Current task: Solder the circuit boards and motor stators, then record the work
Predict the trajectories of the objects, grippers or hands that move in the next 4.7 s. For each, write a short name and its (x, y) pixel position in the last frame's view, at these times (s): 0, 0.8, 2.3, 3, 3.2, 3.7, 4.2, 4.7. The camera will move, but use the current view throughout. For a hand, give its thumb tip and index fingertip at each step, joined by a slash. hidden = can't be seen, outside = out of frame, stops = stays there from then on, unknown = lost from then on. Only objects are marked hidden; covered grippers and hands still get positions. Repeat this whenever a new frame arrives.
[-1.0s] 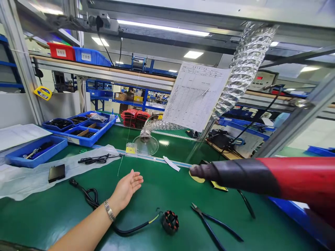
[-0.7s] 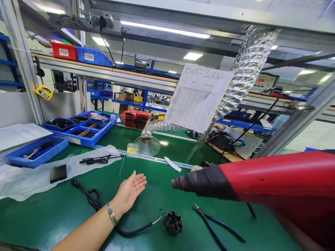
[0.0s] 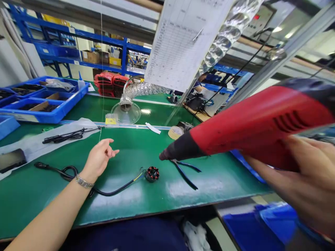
red heat gun: (256, 124) (220, 142) (179, 125) (164, 121) (161, 121) (160, 122) (172, 128) (170, 127)
left hand: (112, 139)/(113, 142) (112, 141)/(109, 138) stops
right hand: (243, 149)/(261, 133) (229, 160)/(241, 146) (197, 137)/(202, 123) (179, 131)/(183, 116) (176, 131)/(179, 116) (177, 131)/(175, 117) (190, 135)/(192, 120) (189, 136)/(190, 121)

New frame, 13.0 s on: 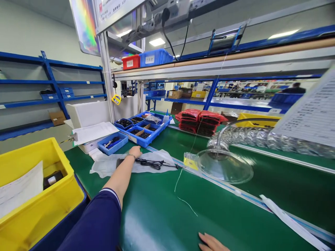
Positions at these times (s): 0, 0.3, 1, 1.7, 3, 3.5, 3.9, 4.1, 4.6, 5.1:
short black connector cable: hidden hidden (149, 166) (149, 166) (149, 166) (149, 166) (149, 166) (150, 165) (145, 166) (172, 210)
left hand: (143, 151)/(141, 148) (142, 147)/(140, 146) outside outside outside outside (170, 175)/(172, 172) (158, 165)/(158, 162) (151, 161)/(151, 162) (164, 208)/(164, 205)

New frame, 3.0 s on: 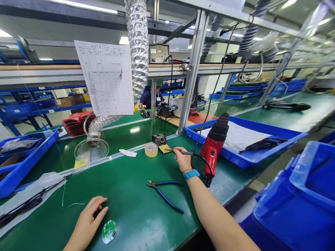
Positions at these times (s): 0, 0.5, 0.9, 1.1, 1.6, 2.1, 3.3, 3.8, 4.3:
round green circuit board: (109, 231) (109, 231) (109, 231) (109, 231) (110, 221) (114, 216) (101, 231) stops
soldering iron: hidden (176, 154) (159, 161) (131, 191) (117, 211) (120, 208) (116, 208) (115, 209) (114, 213)
short black connector cable: (2, 218) (2, 218) (2, 218) (10, 212) outside (48, 229) outside outside outside
left hand: (107, 208)/(108, 201) (108, 208)/(111, 202) (50, 195)/(55, 188) (35, 198)/(38, 192) (19, 203)/(21, 204) (47, 236)/(48, 233) (102, 216)/(104, 220) (100, 223)/(100, 225) (103, 222)/(105, 227)

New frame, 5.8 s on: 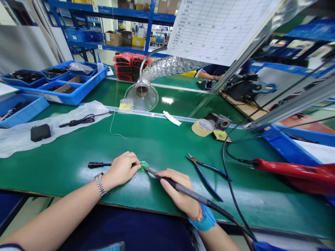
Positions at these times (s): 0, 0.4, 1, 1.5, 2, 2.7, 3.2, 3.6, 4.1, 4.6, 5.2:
soldering iron: (175, 185) (176, 185) (179, 184) (156, 171) (155, 172) (173, 199) (167, 203) (169, 199) (170, 200) (168, 202) (163, 175)
right hand: (162, 178)/(157, 177) (161, 178)/(157, 177) (166, 177)/(162, 175) (147, 173)/(145, 159) (147, 172)/(143, 160) (163, 189)/(157, 179) (157, 191)/(150, 187) (159, 190)/(152, 185) (161, 191)/(153, 186) (159, 191)/(151, 186) (154, 173)/(150, 165)

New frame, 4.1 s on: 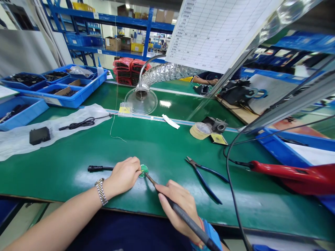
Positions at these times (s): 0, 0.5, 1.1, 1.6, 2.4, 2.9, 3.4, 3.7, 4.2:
round green circuit board: (143, 171) (143, 171) (143, 171) (143, 170) (143, 170) (144, 169) (143, 169) (142, 170) (144, 180)
soldering iron: (171, 203) (170, 205) (163, 178) (154, 175) (178, 208) (177, 208) (184, 209) (205, 173) (212, 152)
short black connector cable: (107, 169) (106, 169) (106, 168) (106, 171) (107, 171) (107, 170) (107, 170) (105, 171) (106, 176)
left hand: (141, 170)/(139, 174) (141, 170)/(139, 174) (140, 170)/(139, 174) (140, 175)/(140, 178) (141, 172)/(140, 177) (141, 172)/(140, 177) (141, 171)/(139, 177) (140, 172)/(139, 178) (141, 184)/(140, 182)
right hand: (162, 194)/(154, 189) (160, 194)/(152, 189) (155, 176)/(151, 168) (146, 176)/(143, 163) (165, 196)/(157, 191) (164, 197)/(156, 191) (172, 198)/(164, 192) (193, 164)/(188, 158) (198, 142)/(198, 135)

